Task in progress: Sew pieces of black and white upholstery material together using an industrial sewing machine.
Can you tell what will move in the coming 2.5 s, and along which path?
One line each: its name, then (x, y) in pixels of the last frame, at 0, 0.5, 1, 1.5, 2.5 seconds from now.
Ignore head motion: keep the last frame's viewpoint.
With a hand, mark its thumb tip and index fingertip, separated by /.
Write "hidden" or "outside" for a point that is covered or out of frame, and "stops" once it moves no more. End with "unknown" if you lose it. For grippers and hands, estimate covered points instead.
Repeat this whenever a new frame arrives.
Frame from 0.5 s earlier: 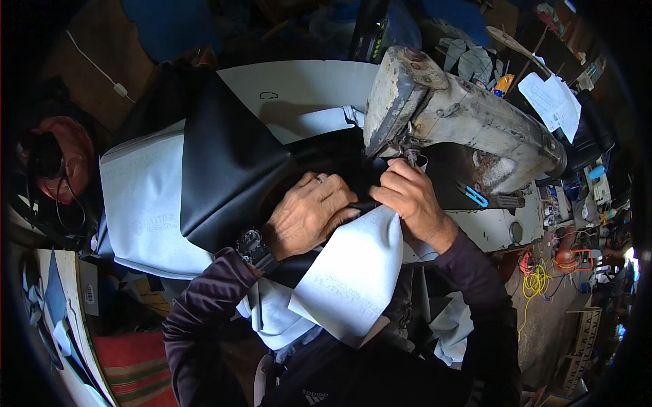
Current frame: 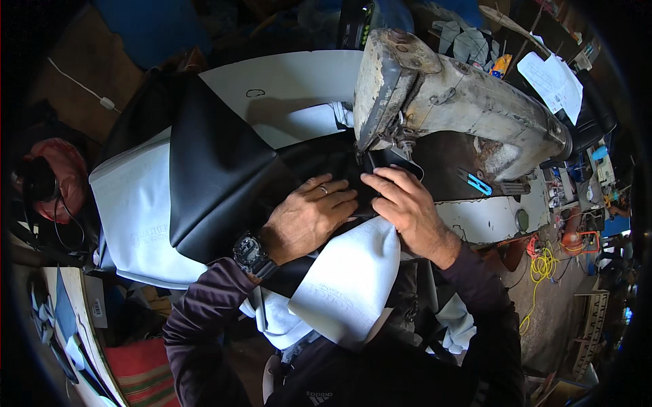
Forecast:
black and white upholstery material: (248, 193) (246, 192) (245, 192) (244, 189) (245, 173)
left hand: (347, 220)/(353, 201) (338, 212)/(349, 194) (349, 231)/(353, 198) (350, 224)/(349, 182) (349, 194)/(347, 156)
right hand: (380, 209)/(379, 203) (371, 189)/(371, 183) (378, 221)/(372, 208) (377, 222)/(371, 210) (375, 194)/(368, 183)

